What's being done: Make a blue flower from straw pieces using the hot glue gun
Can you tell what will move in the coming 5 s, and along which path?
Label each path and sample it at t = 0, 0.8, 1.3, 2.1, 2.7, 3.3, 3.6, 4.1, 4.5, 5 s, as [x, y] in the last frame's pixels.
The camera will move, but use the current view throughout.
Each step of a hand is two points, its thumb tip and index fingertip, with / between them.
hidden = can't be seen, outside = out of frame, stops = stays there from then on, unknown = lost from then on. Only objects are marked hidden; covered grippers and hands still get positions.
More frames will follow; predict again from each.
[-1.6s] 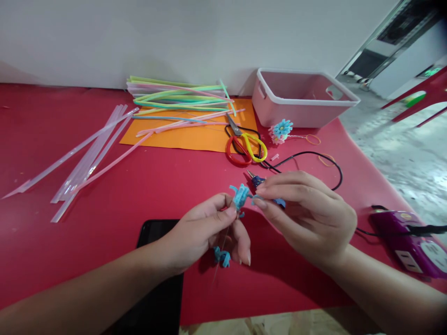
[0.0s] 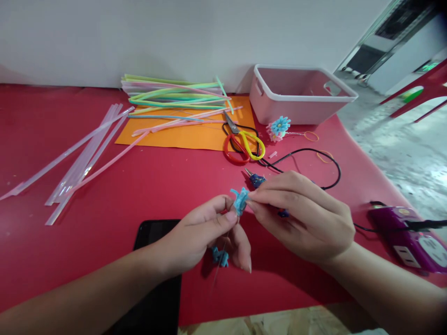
blue straw flower on wire stem: [240, 200] [241, 200] [214, 176] [202, 169] [223, 181] [239, 197] [240, 198] [240, 199] [241, 200] [225, 183]
small blue straw piece: hidden hidden [229, 217] [229, 213] [239, 203] [251, 204] [252, 200] [250, 198] [250, 198] [237, 181]
left hand: [243, 208]/[241, 221] [240, 210]/[238, 219] [218, 187]/[215, 201] [203, 182]/[205, 192] [222, 194]/[220, 204] [235, 205]/[234, 218] [235, 208]/[235, 218] [240, 209]/[232, 220] [241, 209]/[231, 221] [230, 197]/[224, 203]
right hand: [252, 202]/[247, 205] [254, 205]/[247, 210] [250, 206]/[252, 198] [237, 210]/[229, 215] [244, 204]/[244, 204] [257, 206]/[256, 213] [256, 208]/[259, 207] [256, 206]/[259, 209] [257, 204]/[261, 210] [259, 207]/[263, 190]

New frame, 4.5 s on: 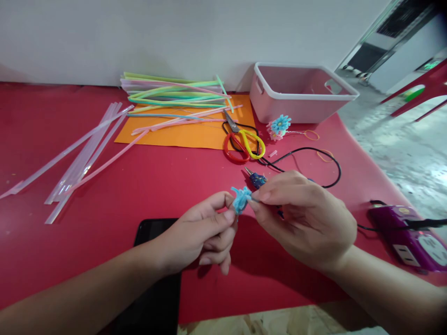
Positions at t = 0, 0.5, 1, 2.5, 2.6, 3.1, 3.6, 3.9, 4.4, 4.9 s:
blue straw flower on wire stem: [241, 199] [224, 182] [253, 224] [251, 221] [257, 227] [254, 217] [248, 222] [253, 225] [249, 244] [251, 209]
small blue straw piece: [250, 197] [236, 180] hidden hidden hidden hidden hidden hidden hidden hidden
left hand: [240, 208]/[231, 220] [230, 196]/[224, 202] [243, 214]/[235, 221] [254, 227]/[238, 224] [257, 231]/[242, 225] [244, 223]/[234, 207] [236, 222]/[250, 219] [242, 230]/[257, 225] [243, 236]/[252, 237] [239, 220]/[241, 208]
right hand: [257, 203]/[261, 209] [258, 206]/[263, 189] [240, 245]/[227, 200] [243, 242]/[231, 207] [242, 239]/[233, 213] [247, 220]/[237, 203] [261, 219]/[238, 209] [257, 222]/[245, 220] [257, 236]/[243, 237] [249, 216]/[250, 212]

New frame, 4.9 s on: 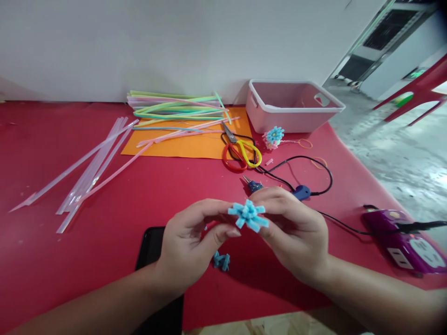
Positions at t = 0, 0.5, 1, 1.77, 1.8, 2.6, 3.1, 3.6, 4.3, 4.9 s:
blue straw flower on wire stem: [248, 215] [228, 206] [214, 186] [210, 187] [209, 187] [213, 188] [214, 190] [213, 190] [232, 209] [216, 193]
left hand: [237, 226]/[239, 214] [238, 218]/[227, 206] [222, 194]/[213, 190] [229, 206]/[215, 204] [229, 206]/[216, 204] [224, 203]/[216, 202] [223, 199]/[216, 200] [220, 195]/[216, 197] [236, 221]/[229, 216] [224, 203]/[217, 203]
right hand: [247, 222]/[247, 218] [250, 212]/[242, 216] [252, 199]/[253, 213] [226, 228]/[230, 232] [226, 229]/[230, 231] [222, 231]/[227, 231] [223, 232]/[228, 234] [222, 232]/[227, 232] [235, 219]/[237, 222] [233, 215]/[223, 210]

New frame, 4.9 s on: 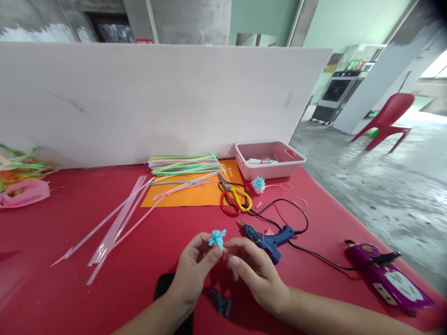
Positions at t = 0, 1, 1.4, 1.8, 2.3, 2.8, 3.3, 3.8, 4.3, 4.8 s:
blue straw flower on wire stem: [217, 239] [210, 231] [211, 229] [214, 232] [212, 234] [211, 226] [218, 233] [219, 232] [218, 230] [211, 231]
dark blue hot glue gun: [265, 241] [265, 241] [265, 241] [265, 241] [265, 241] [264, 242] [260, 237] [269, 259] [269, 260] [274, 256]
left hand: [223, 247]/[218, 247] [221, 241]/[211, 238] [222, 242]/[211, 238] [222, 244]/[214, 244] [222, 246]/[216, 247] [217, 237]/[215, 240] [217, 240]/[217, 251] [216, 241]/[217, 251] [215, 240]/[219, 250] [213, 241]/[213, 251]
right hand: [231, 257]/[224, 253] [225, 262]/[229, 274] [224, 259]/[229, 269] [223, 264]/[227, 282] [220, 268]/[223, 280] [280, 236]/[264, 228] [277, 242]/[259, 229] [270, 266]/[260, 247] [269, 266]/[261, 251] [271, 263]/[265, 248]

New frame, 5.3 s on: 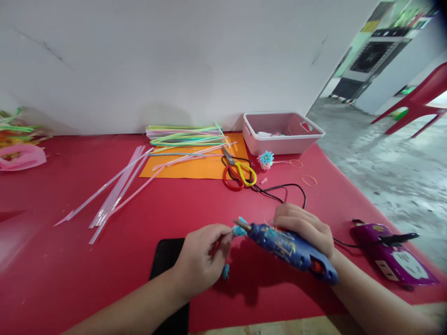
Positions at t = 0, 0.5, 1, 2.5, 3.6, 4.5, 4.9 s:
blue straw flower on wire stem: [240, 230] [217, 198] [214, 201] [221, 207] stops
dark blue hot glue gun: [286, 248] [282, 244] [282, 243] [271, 239] [273, 236] stops
left hand: [231, 236]/[234, 243] [221, 210]/[214, 216] [217, 209]/[210, 215] [221, 214]/[211, 222] [221, 214]/[215, 222] stops
right hand: [282, 238]/[273, 229] [284, 248]/[268, 228] [285, 252]/[267, 229] [271, 242]/[263, 228] [273, 240]/[272, 231] [273, 242]/[272, 233] [273, 240]/[269, 228]

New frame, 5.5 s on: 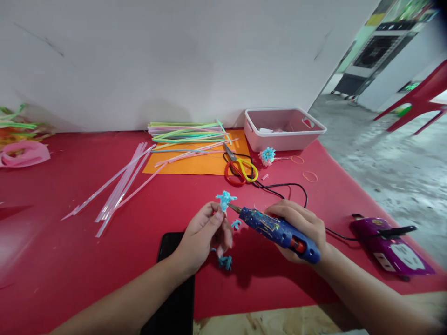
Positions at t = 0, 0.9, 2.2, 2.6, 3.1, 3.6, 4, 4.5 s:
blue straw flower on wire stem: [225, 201] [223, 200] [222, 201] [209, 191] [211, 181] [221, 192] [231, 199] [231, 202]
dark blue hot glue gun: [276, 232] [274, 230] [270, 220] [266, 204] [259, 199] stops
small blue straw piece: hidden hidden hidden [237, 224] [238, 225] [245, 209] [248, 208] [254, 220]
left hand: [225, 210]/[221, 218] [226, 210]/[220, 216] [224, 211]/[221, 218] [217, 199]/[213, 209] [219, 188]/[211, 199] [226, 202]/[220, 209] [233, 212]/[228, 218] [238, 215]/[230, 218]
right hand: [274, 233]/[268, 220] [273, 232]/[274, 226] [273, 224]/[267, 213] [289, 209]/[270, 196] [238, 221]/[234, 225] [251, 211]/[244, 211] [254, 217]/[247, 213] [251, 217]/[242, 213]

